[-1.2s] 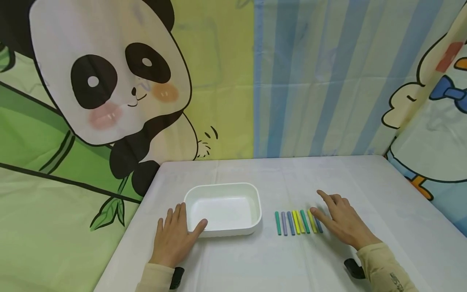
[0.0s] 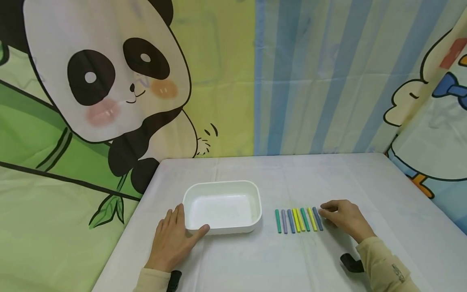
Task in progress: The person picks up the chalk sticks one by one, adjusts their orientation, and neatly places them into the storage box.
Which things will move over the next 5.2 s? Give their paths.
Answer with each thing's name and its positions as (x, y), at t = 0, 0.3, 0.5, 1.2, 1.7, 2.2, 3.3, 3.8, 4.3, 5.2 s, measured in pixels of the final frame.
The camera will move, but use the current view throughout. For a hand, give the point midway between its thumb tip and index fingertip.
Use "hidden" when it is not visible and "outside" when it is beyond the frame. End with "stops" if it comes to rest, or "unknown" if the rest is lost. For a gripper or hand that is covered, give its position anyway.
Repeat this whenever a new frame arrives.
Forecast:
blue chalk stick: (317, 218) (317, 218) (318, 218) (317, 218) (308, 208) (285, 197) (221, 200) (213, 205) (206, 210) (205, 212)
right hand: (319, 211) (317, 214) (316, 215) (316, 214) (306, 203) (284, 192) (220, 196) (212, 203) (205, 209) (202, 210)

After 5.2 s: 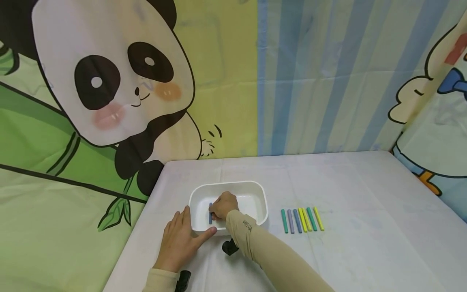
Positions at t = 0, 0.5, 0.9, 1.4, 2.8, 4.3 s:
right hand: (208, 211) (209, 212) (213, 210) (219, 206) (269, 193) (318, 214)

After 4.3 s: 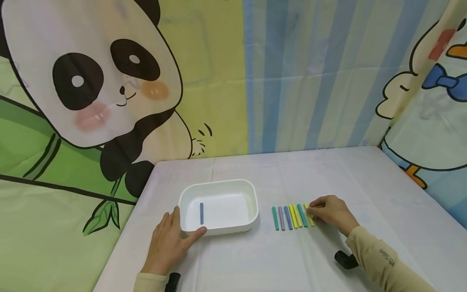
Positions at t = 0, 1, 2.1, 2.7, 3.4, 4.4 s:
yellow chalk stick: (309, 215) (308, 210) (258, 187) (238, 193) (221, 201) (209, 209)
right hand: (308, 210) (306, 205) (257, 182) (236, 189) (219, 198) (207, 207)

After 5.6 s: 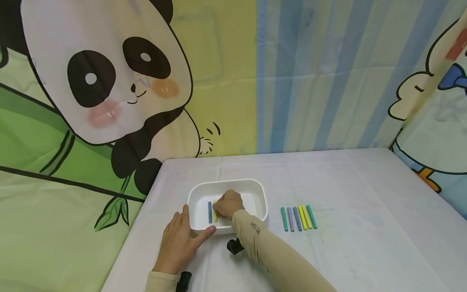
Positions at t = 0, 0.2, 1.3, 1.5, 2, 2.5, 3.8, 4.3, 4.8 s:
right hand: (214, 209) (214, 210) (219, 205) (223, 204) (239, 198) (258, 193) (312, 210) (310, 215) (311, 215)

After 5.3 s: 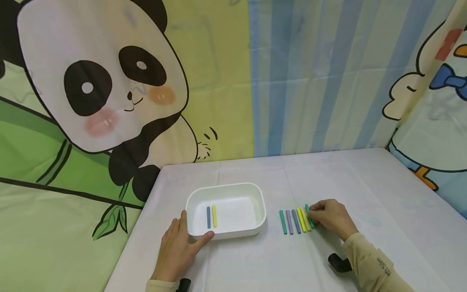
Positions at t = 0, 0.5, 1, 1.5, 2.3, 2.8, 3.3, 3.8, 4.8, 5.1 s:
green chalk stick: (310, 217) (302, 209) (283, 206) (263, 203) (244, 199) (231, 201) (224, 206) (221, 211) (217, 216) (217, 216)
right hand: (309, 214) (300, 207) (281, 203) (261, 200) (243, 197) (230, 199) (223, 204) (218, 209) (215, 215) (216, 216)

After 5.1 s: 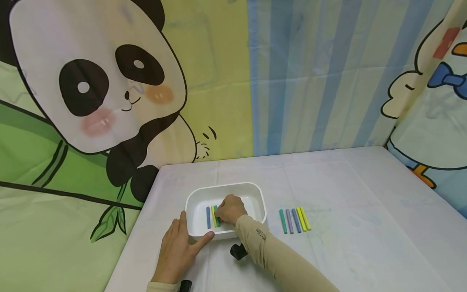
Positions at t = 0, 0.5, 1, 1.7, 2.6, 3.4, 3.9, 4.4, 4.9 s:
right hand: (215, 216) (216, 215) (218, 209) (230, 202) (267, 195) (301, 205) (306, 215) stops

